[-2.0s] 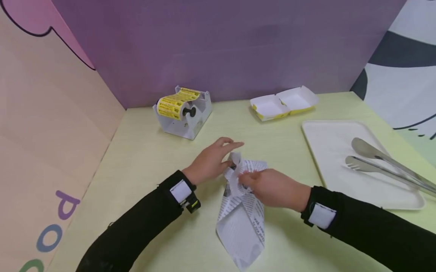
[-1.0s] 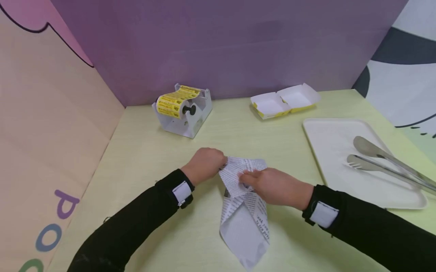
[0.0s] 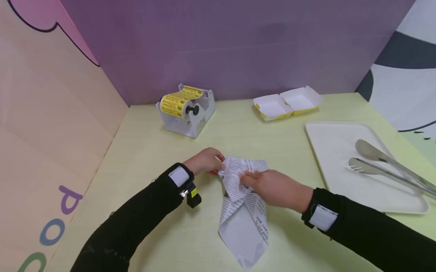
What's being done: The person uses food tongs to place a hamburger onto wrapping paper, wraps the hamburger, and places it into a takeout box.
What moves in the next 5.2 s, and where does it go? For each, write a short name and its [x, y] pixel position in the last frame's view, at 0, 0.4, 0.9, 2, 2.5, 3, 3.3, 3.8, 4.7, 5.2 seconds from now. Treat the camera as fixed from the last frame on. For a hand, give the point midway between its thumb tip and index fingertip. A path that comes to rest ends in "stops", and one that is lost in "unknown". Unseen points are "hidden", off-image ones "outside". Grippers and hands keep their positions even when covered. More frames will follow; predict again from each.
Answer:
hamburger in newsprint wrapping paper: [244, 193] [244, 193] [244, 193] [248, 192] [251, 192] [252, 190] [252, 189] stops
left hand: [226, 165] [231, 157] [238, 165] [250, 172] [252, 172] [258, 173] [261, 180] [261, 181] [257, 179] [257, 178]
right hand: [248, 183] [248, 183] [248, 181] [257, 166] [250, 172] [261, 158] [268, 153] [271, 155] [259, 243] [261, 232]

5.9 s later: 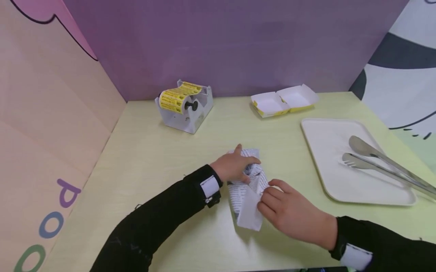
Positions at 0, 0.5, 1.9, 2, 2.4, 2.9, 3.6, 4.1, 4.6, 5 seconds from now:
hamburger in newsprint wrapping paper: [248, 181] [248, 178] [246, 174] [247, 174] [246, 171] [247, 172] [247, 175] [247, 176] stops
left hand: [257, 172] [259, 176] [243, 163] [240, 160] [247, 176] [238, 180] [240, 162] [244, 163] [245, 166] [249, 174]
right hand: [265, 204] [260, 181] [249, 157] [249, 156] [251, 156] [253, 157] [253, 158] stops

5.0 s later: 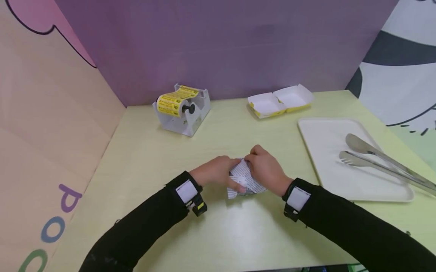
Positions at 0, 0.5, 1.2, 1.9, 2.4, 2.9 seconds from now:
hamburger in newsprint wrapping paper: [245, 179] [247, 180] [248, 179] [246, 175] [244, 170] [245, 172]
right hand: [248, 161] [249, 163] [251, 159] [249, 183] [242, 175] [246, 175]

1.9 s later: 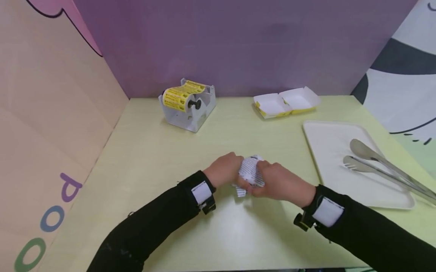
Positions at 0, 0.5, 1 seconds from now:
right hand: [254, 183] [246, 174] [250, 175]

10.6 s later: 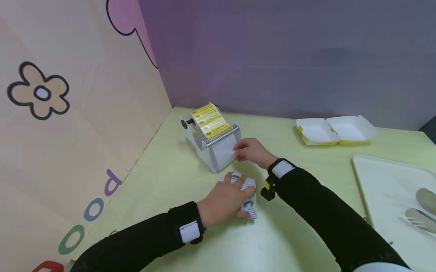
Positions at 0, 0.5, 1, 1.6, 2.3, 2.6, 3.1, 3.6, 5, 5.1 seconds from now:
hamburger in newsprint wrapping paper: [240, 194] [240, 194] [240, 195] [240, 195] [240, 195] [240, 195] [240, 195] [239, 193] [230, 192] [230, 192]
yellow sticker label: [217, 131] [217, 131] [217, 131] [225, 133] [225, 133] [226, 133] [232, 130] [272, 177] [250, 189] [250, 189]
left hand: [253, 205] [253, 205] [253, 205] [254, 204] [254, 204] [254, 204] [254, 204] [251, 201] [240, 198] [240, 198]
right hand: [236, 151] [236, 153] [236, 148] [237, 133] [235, 134] [235, 134] [241, 127] [280, 171] [250, 188] [249, 189]

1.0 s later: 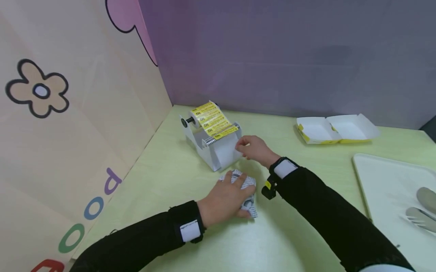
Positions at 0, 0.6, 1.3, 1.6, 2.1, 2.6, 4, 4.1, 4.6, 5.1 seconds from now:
hamburger in newsprint wrapping paper: [240, 193] [240, 193] [240, 194] [240, 193] [240, 193] [239, 191] [230, 191] stops
yellow sticker label: [225, 132] [225, 132] [226, 132] [226, 131] [232, 128] [272, 176] [250, 188] stops
left hand: [253, 204] [254, 203] [254, 203] [254, 203] [254, 202] [251, 200] [240, 196] [240, 197] [240, 197] [242, 195]
right hand: [237, 147] [237, 132] [235, 133] [235, 132] [242, 126] [281, 170] [250, 187] [250, 188] [251, 185] [259, 190]

